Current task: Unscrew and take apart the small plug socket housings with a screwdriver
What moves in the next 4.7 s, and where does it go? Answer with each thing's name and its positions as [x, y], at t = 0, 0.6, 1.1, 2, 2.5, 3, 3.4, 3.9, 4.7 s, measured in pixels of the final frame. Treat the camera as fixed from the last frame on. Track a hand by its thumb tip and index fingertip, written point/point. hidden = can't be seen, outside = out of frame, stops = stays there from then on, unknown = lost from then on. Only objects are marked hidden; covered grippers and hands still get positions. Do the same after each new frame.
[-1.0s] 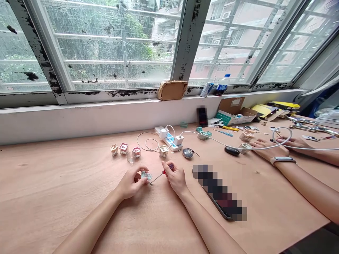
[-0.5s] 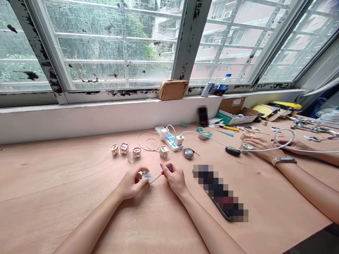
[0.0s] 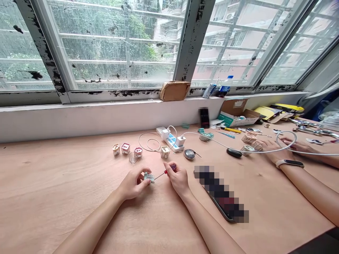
red and purple handled screwdriver: [166, 171] [166, 172] [165, 173] [166, 173] [176, 168] [171, 169] [171, 169] [174, 167] [162, 170]
green plug socket housing: [149, 177] [149, 177] [149, 177] [147, 174] [147, 173] [149, 177] [150, 177] [148, 174] [141, 164]
left hand: [149, 180]/[151, 175] [149, 180]/[151, 174] [149, 181]/[151, 174] [148, 176]/[149, 170] [147, 178]/[149, 170] [148, 182]/[151, 173] [149, 182]/[152, 174] [148, 178]/[149, 174] [141, 168]/[141, 164]
right hand: [164, 163]/[167, 171] [165, 163]/[167, 172] [162, 166]/[164, 172] [165, 163]/[167, 173] [176, 158]/[177, 167] [171, 160]/[171, 169] [171, 161]/[171, 169] [175, 159]/[175, 166] [161, 165]/[161, 169]

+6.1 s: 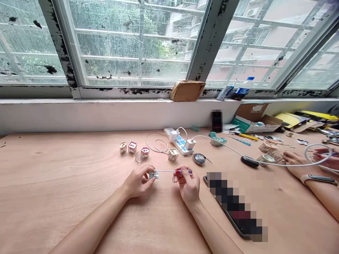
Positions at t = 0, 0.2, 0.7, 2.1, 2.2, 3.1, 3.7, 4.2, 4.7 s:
green plug socket housing: [153, 175] [153, 175] [154, 175] [151, 171] [151, 171] [151, 172] [151, 172] [143, 161] [136, 148]
left hand: [153, 178]/[156, 174] [153, 179]/[156, 174] [153, 179]/[156, 174] [152, 172]/[155, 170] [151, 173]/[154, 169] [151, 174]/[155, 170] [151, 173]/[155, 170] [143, 164]/[145, 160] [142, 149]/[138, 144]

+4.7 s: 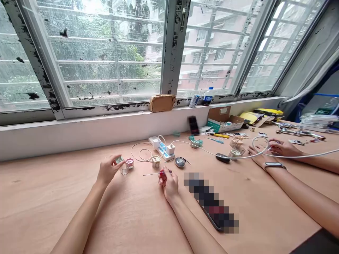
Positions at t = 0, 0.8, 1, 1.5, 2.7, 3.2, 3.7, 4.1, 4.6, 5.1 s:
red and purple handled screwdriver: [162, 174] [160, 174] [160, 174] [154, 171] [161, 178] [160, 181] [160, 182] [159, 181] stops
green plug socket housing: [119, 161] [123, 168] stops
left hand: [124, 161]/[122, 157] [129, 166]/[124, 164] [128, 168]/[123, 164] [124, 166]/[123, 159] [102, 172]/[100, 160] unknown
right hand: [163, 166]/[161, 171] [163, 165]/[161, 171] [162, 166]/[160, 171] [149, 169]/[149, 165] [160, 177]/[161, 177] [163, 170]/[165, 174] [164, 169]/[165, 174] [161, 167]/[162, 167] [156, 168]/[157, 163] [159, 167]/[159, 165]

